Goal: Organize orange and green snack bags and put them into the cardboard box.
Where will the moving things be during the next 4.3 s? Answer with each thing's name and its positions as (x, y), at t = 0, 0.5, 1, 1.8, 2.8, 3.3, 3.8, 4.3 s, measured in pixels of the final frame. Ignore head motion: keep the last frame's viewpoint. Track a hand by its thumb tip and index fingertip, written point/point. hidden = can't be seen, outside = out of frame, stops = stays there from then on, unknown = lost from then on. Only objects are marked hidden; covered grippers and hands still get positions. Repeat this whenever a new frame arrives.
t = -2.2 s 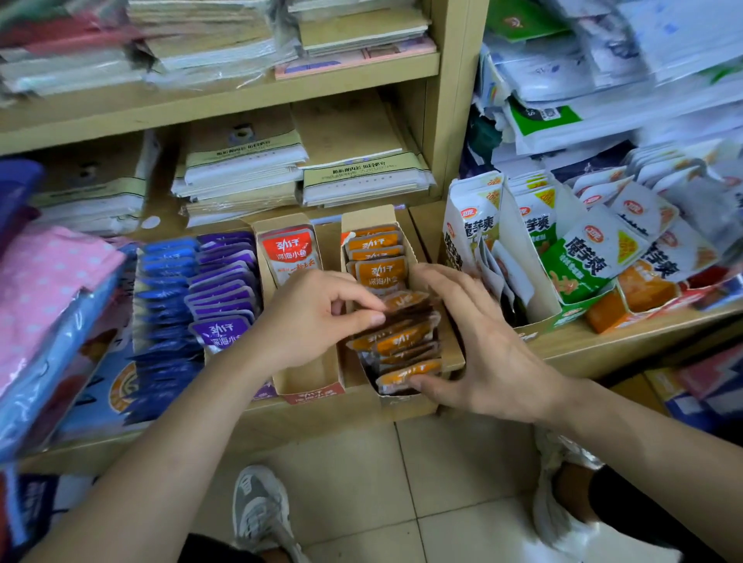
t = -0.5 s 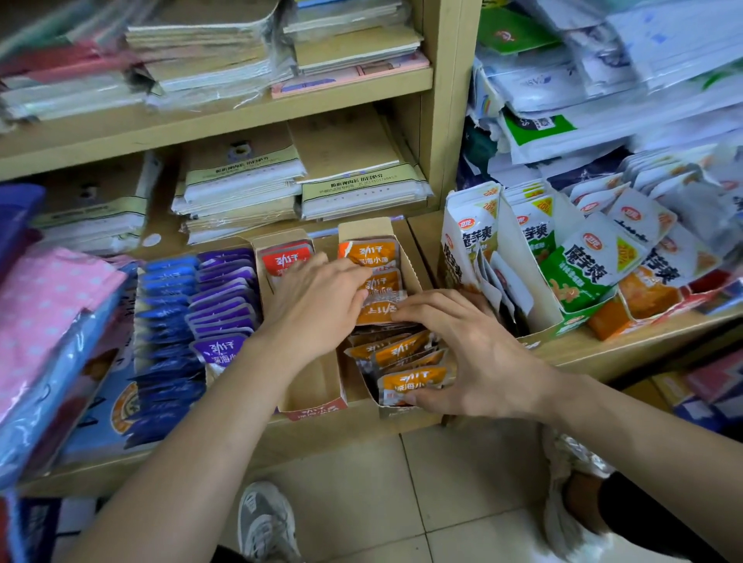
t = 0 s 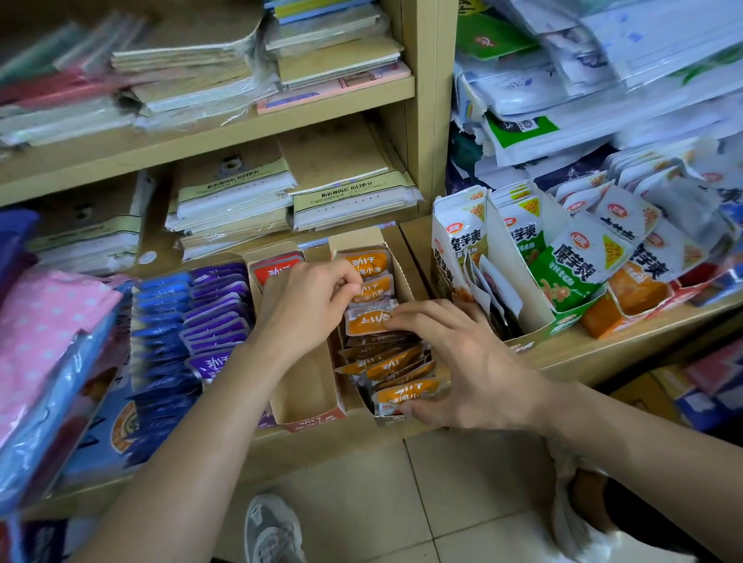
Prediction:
bunch of orange snack bags: (384, 346) (381, 339) (383, 332) (377, 335) (382, 334) (381, 331) stops
left hand: (359, 278)/(362, 279) (352, 298)/(361, 294) (353, 313)/(360, 281) (336, 326)/(337, 275) (378, 351)/(361, 289) (368, 332)/(346, 280) (344, 297)/(345, 284) (339, 287)/(339, 287)
right hand: (400, 409)/(385, 320) (389, 388)/(386, 299) (393, 378)/(399, 278) (377, 377)/(389, 276) (393, 373)/(398, 283) (377, 358)/(380, 273) (384, 319)/(383, 278) (405, 274)/(399, 279)

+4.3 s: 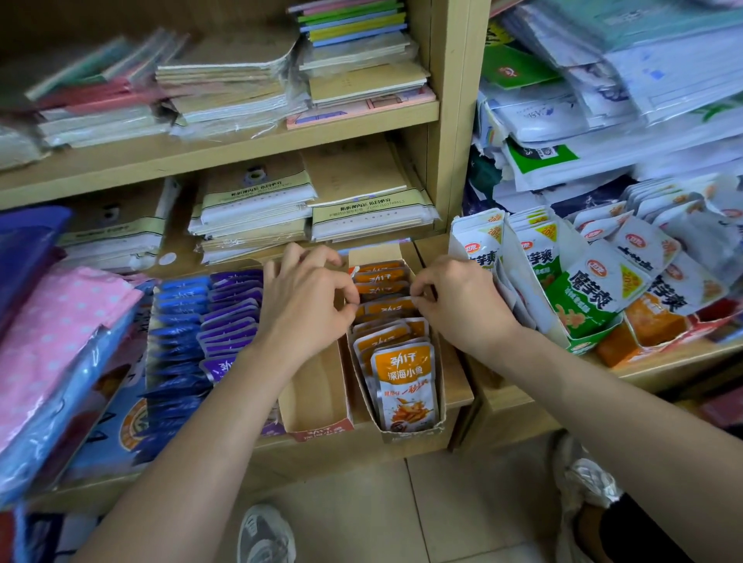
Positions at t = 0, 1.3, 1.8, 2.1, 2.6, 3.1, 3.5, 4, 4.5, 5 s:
bunch of orange snack bags: (392, 342) (388, 342) (387, 344) (386, 346) (386, 346) (382, 347) (381, 345) (383, 340) (386, 342) (383, 330)
left hand: (354, 300)/(354, 300) (363, 299)/(364, 290) (364, 334)/(369, 334) (355, 337)/(366, 328) (348, 359)/(333, 307) (366, 373)/(349, 321) (380, 375)/(373, 325) (357, 319)/(361, 294) (377, 309)/(373, 302) (363, 293)/(369, 285)
right hand: (420, 291)/(414, 296) (416, 310)/(415, 303) (404, 313)/(398, 319) (405, 347)/(401, 329) (420, 362)/(435, 301) (386, 380)/(408, 303) (400, 383)/(397, 307) (397, 381)/(389, 313) (405, 396)/(397, 342) (404, 368)/(405, 329)

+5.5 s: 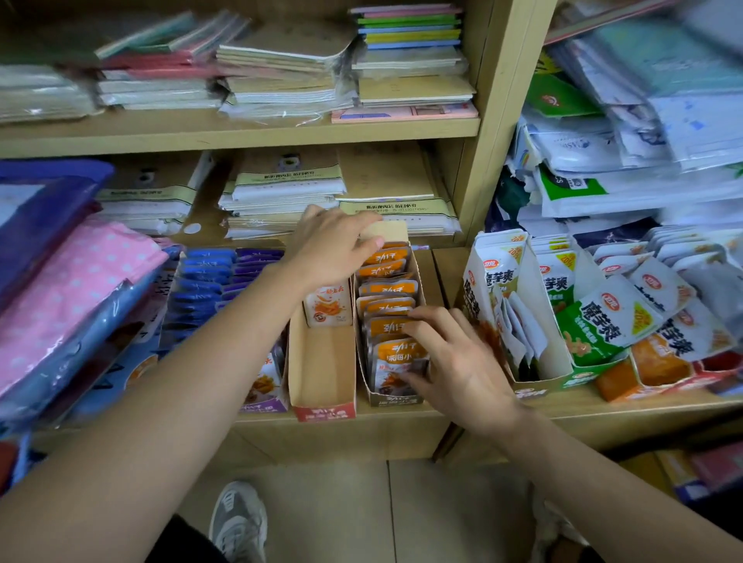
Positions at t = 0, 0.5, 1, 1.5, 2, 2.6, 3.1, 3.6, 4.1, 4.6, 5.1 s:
left hand: (380, 236)/(379, 220) (369, 233)/(360, 253) (389, 336)/(400, 303) (382, 333)/(354, 292) (357, 318)/(357, 305) (380, 309)/(379, 301) (389, 316)/(379, 314) (372, 287)/(378, 285) (374, 292)/(373, 295) (365, 283)/(372, 273) (377, 276)/(374, 274)
right hand: (400, 376)/(405, 327) (407, 353)/(411, 305) (410, 352)/(410, 293) (391, 333)/(411, 265) (401, 351)/(398, 300) (414, 350)/(405, 315) (420, 358)/(405, 333) (407, 348)/(404, 318) (407, 355)/(409, 328) (396, 349)/(410, 275) (393, 350)/(397, 283)

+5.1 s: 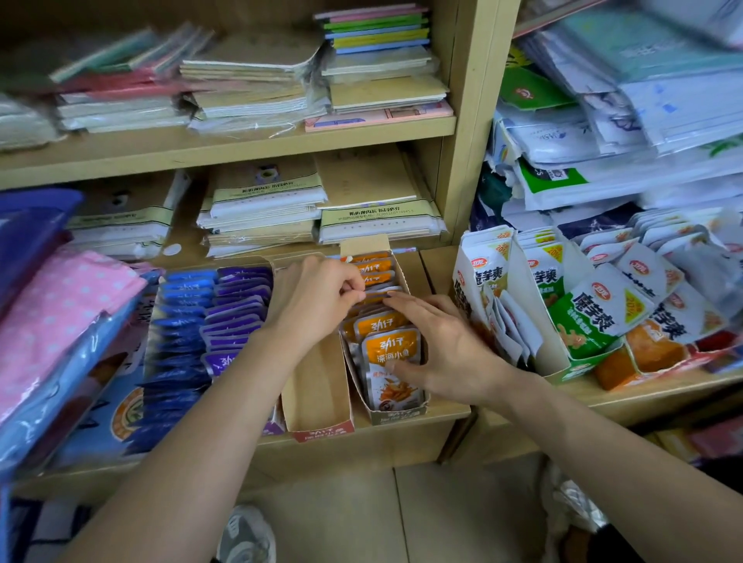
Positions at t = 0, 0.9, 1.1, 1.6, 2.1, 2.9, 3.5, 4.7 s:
bunch of orange snack bags: (383, 331) (384, 333) (385, 332) (385, 331) (384, 332) (378, 330) (377, 334) (365, 345)
cardboard display box for orange snacks: (383, 331) (383, 331) (383, 331) (383, 331) (383, 331) (383, 331) (383, 331) (364, 335)
left hand: (366, 284)/(362, 282) (356, 279)/(360, 274) (360, 285)/(364, 277) (366, 286)/(367, 273) (366, 285)/(365, 285) (348, 314)/(353, 308) (362, 346)/(366, 302) (379, 363)/(363, 298)
right hand: (388, 360)/(387, 290) (387, 361)/(391, 294) (388, 359)/(390, 291) (387, 357)/(389, 288) (387, 359)/(388, 288) (398, 306)/(389, 301) (392, 377)/(386, 302) (395, 412)/(384, 341)

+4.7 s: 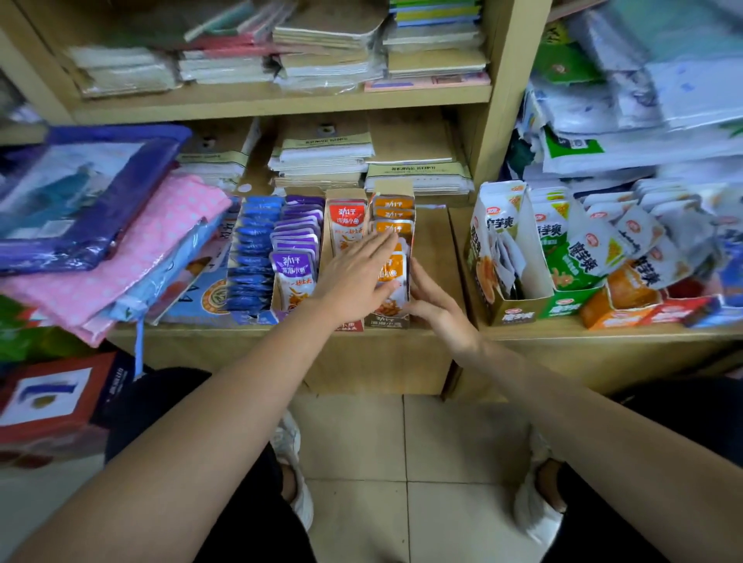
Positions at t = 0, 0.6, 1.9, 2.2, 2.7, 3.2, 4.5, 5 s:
left hand: (400, 277)/(394, 226) (393, 271)/(401, 233) (385, 273)/(399, 259) (383, 271)/(397, 252) (389, 291)/(395, 245) (403, 285)/(392, 227) (401, 289)/(388, 257) (404, 280)/(388, 233)
right hand: (407, 309)/(406, 258) (486, 335)/(478, 315) (407, 252)/(406, 229) (398, 255)/(404, 245) (401, 235)/(404, 237) (408, 252)/(403, 252) (406, 247)/(402, 241) (405, 245)/(401, 242)

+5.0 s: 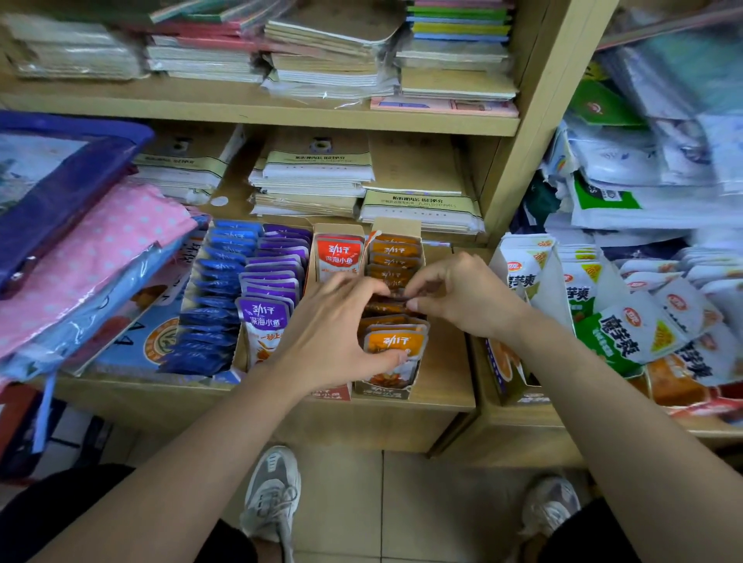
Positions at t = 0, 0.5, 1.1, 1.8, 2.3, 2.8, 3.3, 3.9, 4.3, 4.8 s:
bunch of orange snack bags: (394, 313) (396, 311) (395, 326) (391, 341) (393, 334) (392, 307) (389, 296) stops
left hand: (405, 353)/(387, 286) (407, 349)/(389, 293) (395, 379)/(377, 307) (401, 390)/(375, 317) (395, 367)/(382, 338) (385, 355)/(376, 315) (387, 328)/(372, 289) (392, 329)/(385, 274) (381, 303)/(379, 266) (364, 271)/(381, 250)
right hand: (407, 302)/(402, 297) (398, 270)/(403, 254) (411, 282)/(413, 284) (396, 320)/(397, 306) (395, 293)/(391, 290) (418, 279)/(410, 251) (392, 381)/(415, 294) (382, 371)/(416, 290) (382, 374)/(417, 286) (381, 366)/(405, 276)

